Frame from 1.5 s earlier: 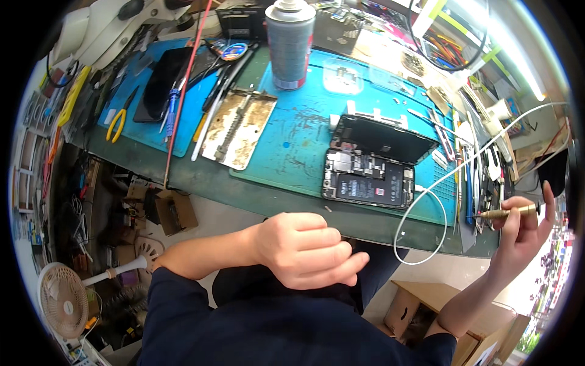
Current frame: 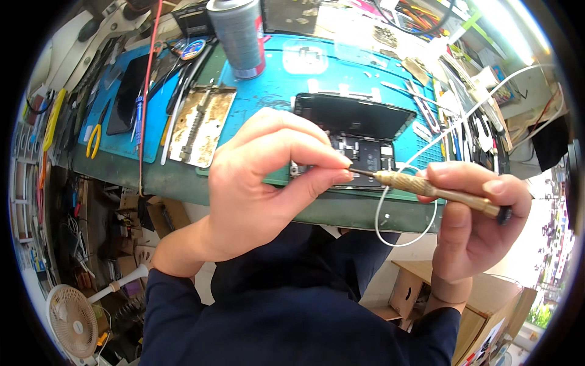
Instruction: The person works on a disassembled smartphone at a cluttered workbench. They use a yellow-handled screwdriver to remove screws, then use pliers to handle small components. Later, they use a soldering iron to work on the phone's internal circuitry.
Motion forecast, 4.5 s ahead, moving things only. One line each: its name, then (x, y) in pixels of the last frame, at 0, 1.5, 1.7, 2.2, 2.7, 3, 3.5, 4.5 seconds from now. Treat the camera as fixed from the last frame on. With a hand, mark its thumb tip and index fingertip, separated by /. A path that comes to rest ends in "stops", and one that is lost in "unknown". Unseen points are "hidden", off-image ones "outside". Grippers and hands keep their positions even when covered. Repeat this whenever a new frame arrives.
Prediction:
gold-handled precision screwdriver: (430, 190) (472, 171) (461, 169) (442, 164) (441, 162) (430, 165) (427, 165) (422, 163)
left hand: (334, 178)/(334, 167) (379, 228)/(368, 172) (381, 231)/(368, 173) (382, 227)/(370, 173) (383, 224)/(367, 170) (382, 225)/(367, 170) (374, 221)/(367, 171) (374, 222)/(368, 171)
right hand: (451, 217)/(489, 179) (481, 171)/(507, 130) (462, 173)/(491, 126) (436, 179)/(463, 129) (426, 169)/(448, 124) (425, 169)/(441, 134) (415, 179)/(415, 140) (416, 168)/(419, 129)

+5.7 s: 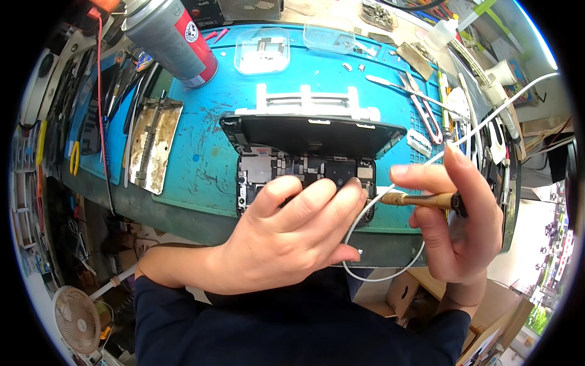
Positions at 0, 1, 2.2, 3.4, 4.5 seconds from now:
gold-handled precision screwdriver: (418, 199) (413, 211) (366, 63) (370, 60) (428, 67)
left hand: (353, 251)/(348, 196) (347, 252)/(352, 201) (352, 259)/(358, 212) (309, 211)/(327, 199) (307, 62)/(305, 54)
right hand: (420, 205)/(439, 134) (406, 235)/(424, 189) (379, 65)/(381, 46) (381, 61)/(386, 43) (459, 86)/(488, 55)

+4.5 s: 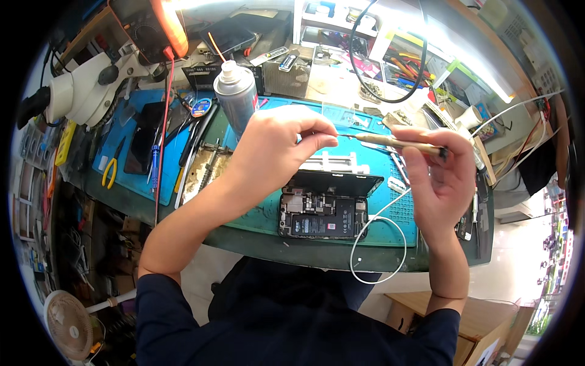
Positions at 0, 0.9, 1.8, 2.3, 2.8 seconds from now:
gold-handled precision screwdriver: (393, 142) (415, 218) stops
left hand: (330, 139)/(328, 133) (348, 202)/(359, 212) (350, 204)/(361, 214) stops
right hand: (408, 151)/(424, 131) (422, 225)/(447, 210) (422, 220)/(443, 205) stops

